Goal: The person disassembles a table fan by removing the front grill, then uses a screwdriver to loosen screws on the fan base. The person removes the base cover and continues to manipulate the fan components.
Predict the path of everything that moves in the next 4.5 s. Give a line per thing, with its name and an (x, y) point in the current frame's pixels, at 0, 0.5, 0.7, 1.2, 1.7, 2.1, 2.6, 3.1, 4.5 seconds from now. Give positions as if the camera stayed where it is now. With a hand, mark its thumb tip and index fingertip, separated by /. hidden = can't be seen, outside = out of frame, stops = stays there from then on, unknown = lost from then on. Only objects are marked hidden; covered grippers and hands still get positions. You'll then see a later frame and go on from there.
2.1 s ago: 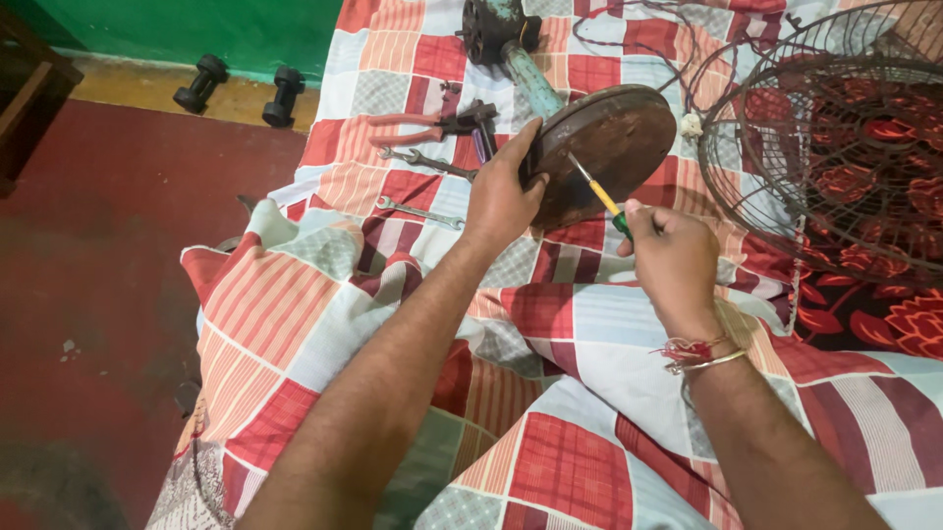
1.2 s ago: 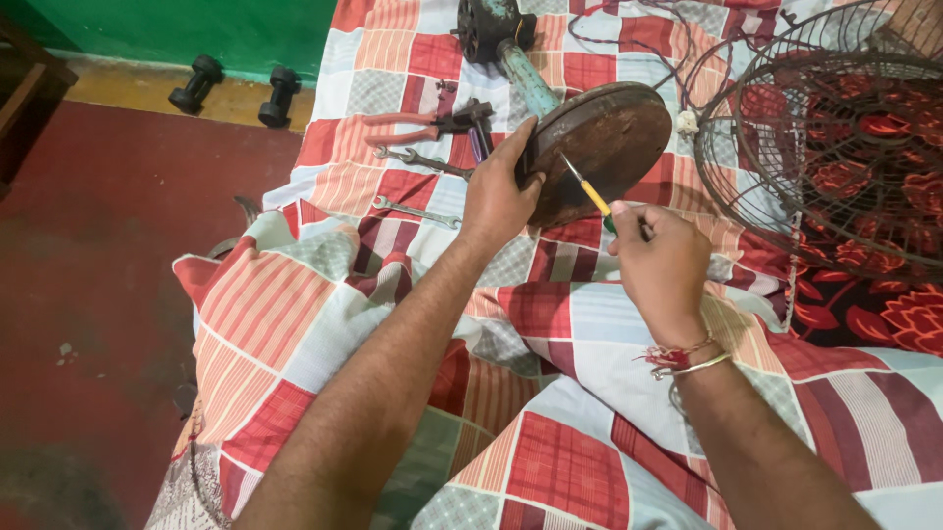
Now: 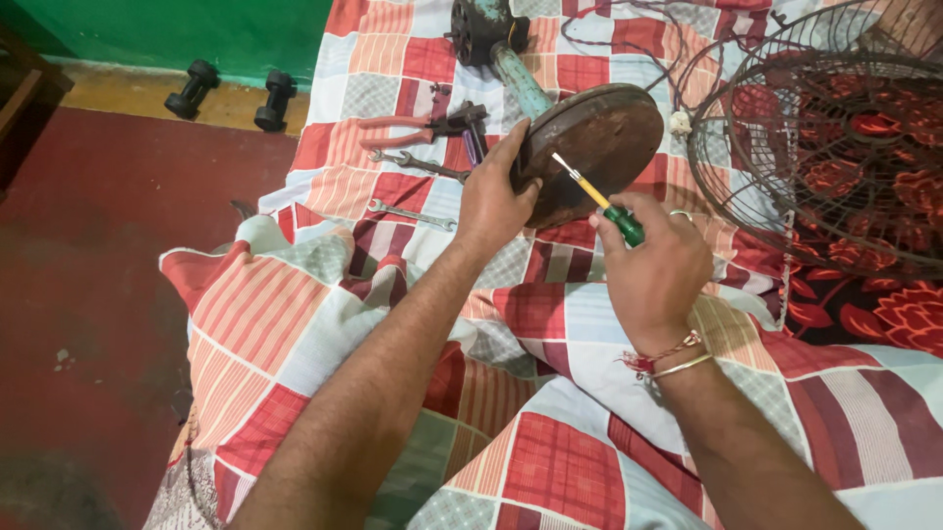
green-handled screwdriver with yellow shaft: (601, 200) (600, 199) (599, 202) (602, 202) (598, 204) (599, 201) (596, 203) (598, 203) (523, 159)
left hand: (538, 186)/(523, 116) (538, 185)/(522, 115) (538, 184)/(523, 115) (534, 182)/(524, 116) (534, 181)/(522, 117) (533, 181)/(523, 116) (534, 180)/(522, 116) (533, 180)/(521, 115) (533, 157)/(519, 130)
right hand: (594, 219)/(618, 205) (598, 217)/(618, 206) (596, 217)/(625, 202) (603, 224)/(624, 204) (594, 224)/(613, 204) (600, 213)/(621, 200) (599, 213)/(620, 214) (594, 217)/(617, 202) (547, 162)/(562, 163)

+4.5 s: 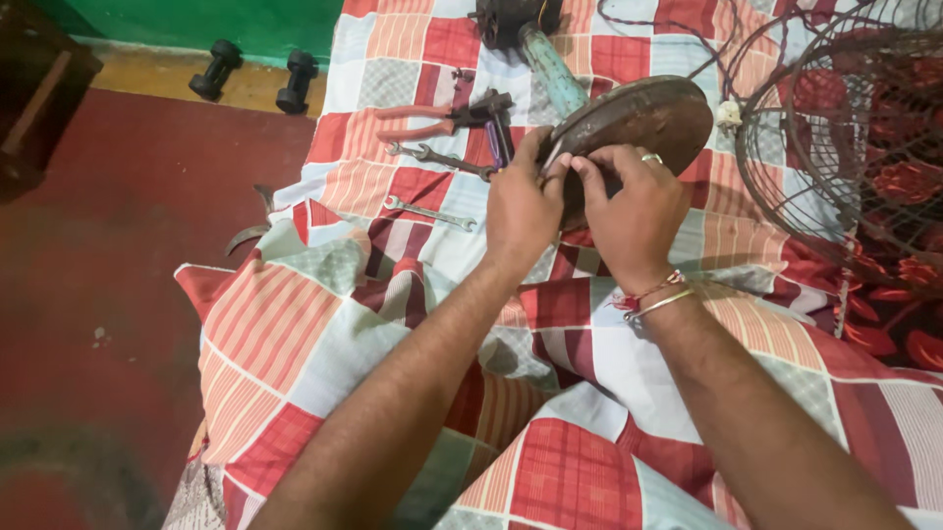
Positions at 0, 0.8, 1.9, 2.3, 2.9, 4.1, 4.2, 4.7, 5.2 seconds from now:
green-handled screwdriver with yellow shaft: (551, 156) (544, 163) (543, 164) (544, 161) (545, 162) (540, 165) (540, 164) (457, 246) (459, 247)
left hand: (562, 153)/(547, 124) (557, 153)/(548, 129) (556, 153)/(548, 129) (557, 154)/(549, 131) (556, 154)/(548, 131) (552, 156)/(544, 136) (555, 158)/(545, 137) (560, 162)/(546, 158) (559, 165)/(541, 162)
right hand: (577, 161)/(594, 162) (580, 154)/(592, 160) (580, 156)/(593, 159) (581, 159)/(594, 161) (581, 158)/(593, 164) (573, 165)/(591, 170) (578, 162)/(592, 171) (584, 169)/(592, 181) (581, 176)/(591, 181)

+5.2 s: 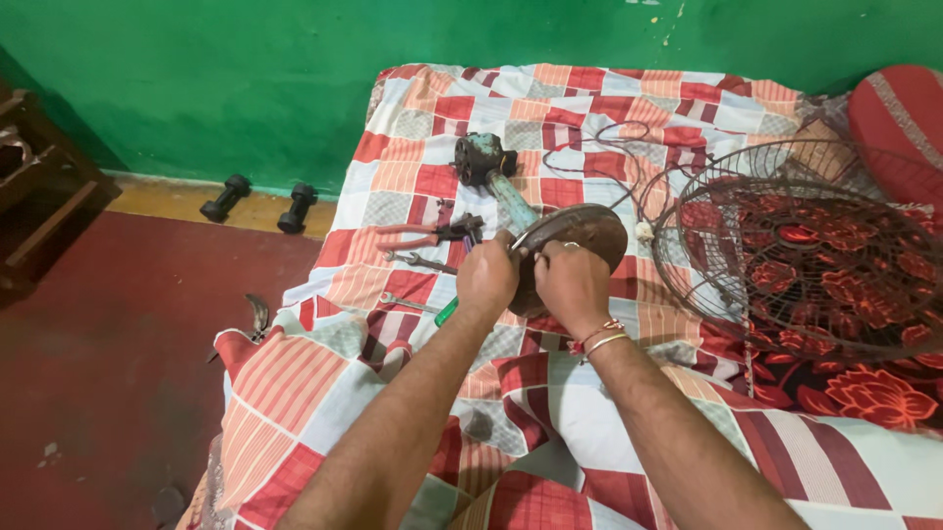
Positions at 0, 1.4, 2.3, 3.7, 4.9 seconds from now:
green-handled screwdriver with yellow shaft: (448, 309) (503, 244) (508, 248) (499, 247) (496, 296)
left hand: (523, 249)/(510, 247) (524, 246)/(515, 232) (537, 244)/(530, 242) (529, 241)/(521, 250) (529, 235)/(524, 252)
right hand: (538, 256)/(545, 260) (538, 251)/(549, 253) (544, 252)/(541, 253) (530, 255)/(535, 242) (542, 255)/(542, 248)

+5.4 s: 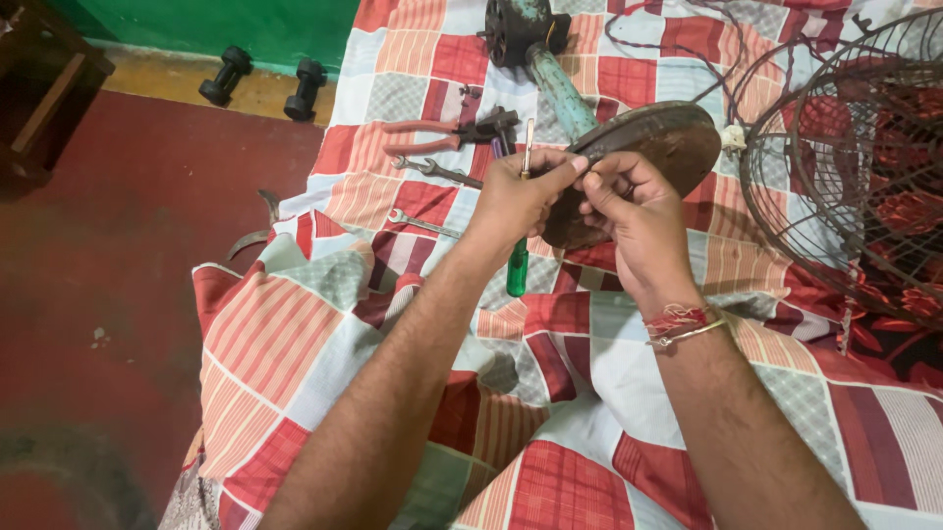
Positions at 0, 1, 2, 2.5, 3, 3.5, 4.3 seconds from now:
green-handled screwdriver with yellow shaft: (520, 243) (419, 156) (443, 166) (532, 165) (696, 218) (680, 222) (682, 218)
table fan body with round rusty base: (611, 141) (604, 143) (604, 143) (604, 143) (599, 142) (631, 137) (669, 121)
left hand: (577, 160)/(573, 175) (402, 93)/(421, 95) (428, 91)/(446, 92) (521, 124)/(520, 139) (567, 203)/(534, 160) (601, 184)/(572, 146) (644, 180)/(636, 114)
right hand: (592, 179)/(599, 171) (455, 85)/(452, 82) (445, 129)/(442, 113) (524, 164)/(524, 166) (693, 214)/(677, 218) (677, 227)/(660, 232) (672, 227)/(661, 227)

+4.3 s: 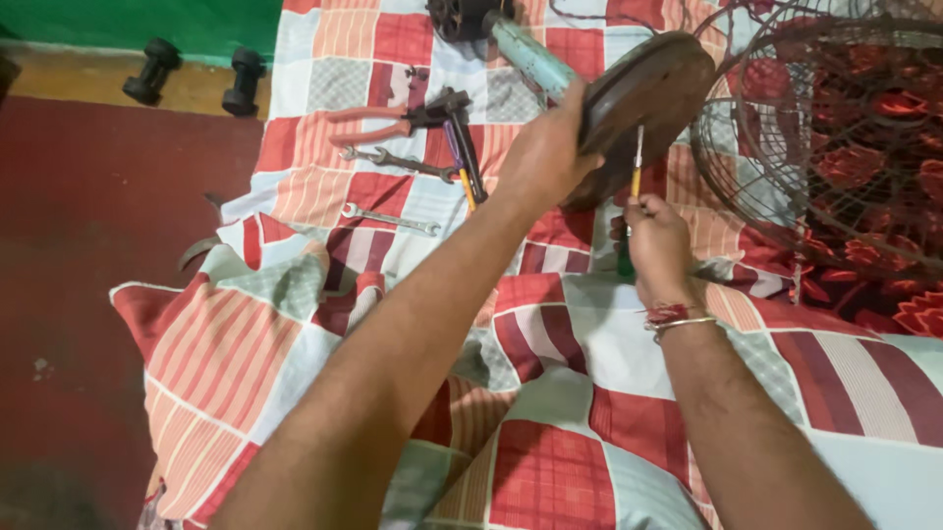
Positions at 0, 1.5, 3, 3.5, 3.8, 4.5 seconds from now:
green-handled screwdriver with yellow shaft: (634, 197) (544, 263) (542, 275) (538, 269) (538, 267) (543, 281)
table fan body with round rusty base: (613, 100) (549, 124) stops
left hand: (592, 162)/(577, 95) (488, 202)/(482, 188) (528, 228)/(523, 229) (526, 224)/(523, 229) (527, 225)/(524, 232) (492, 217)/(485, 176)
right hand: (625, 207)/(614, 208) (548, 279)/(539, 268) (548, 276)/(535, 266) (539, 278)/(534, 261) (541, 276)/(535, 263) (547, 275)/(532, 271)

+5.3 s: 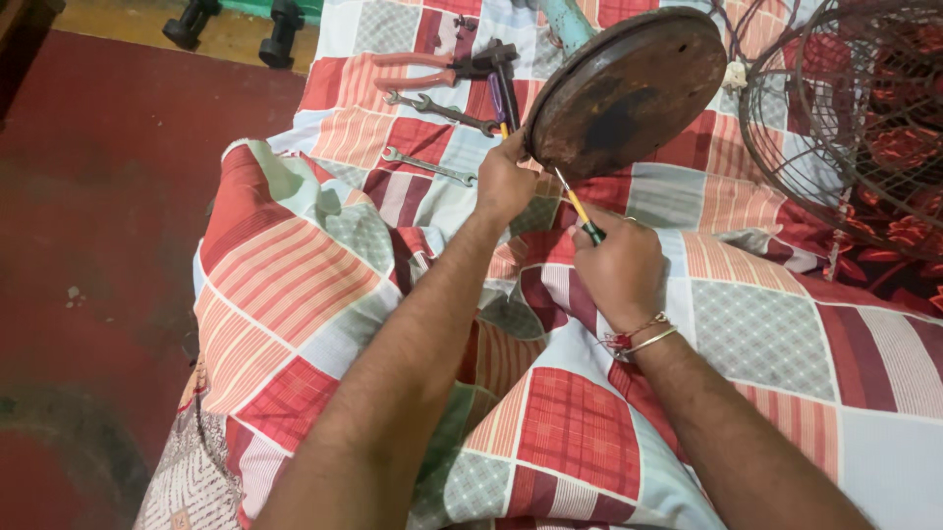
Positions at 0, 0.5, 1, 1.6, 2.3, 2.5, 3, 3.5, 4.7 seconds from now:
green-handled screwdriver with yellow shaft: (586, 222) (584, 229) (574, 212) (585, 227) (585, 228) (586, 228) (591, 228) (571, 214) (466, 186)
left hand: (533, 166)/(536, 121) (534, 166)/(531, 123) (544, 169)/(532, 124) (540, 162)/(534, 133) (541, 164)/(533, 135) (540, 166)/(533, 135) (554, 169)/(543, 136) (544, 174)/(540, 146) (429, 101)/(428, 96)
right hand: (575, 229)/(580, 211) (594, 215)/(568, 223) (577, 211)/(571, 219) (596, 212)/(569, 225) (598, 213)/(569, 225) (598, 213)/(570, 225) (594, 212)/(569, 221) (569, 223)/(575, 225) (451, 104)/(455, 90)

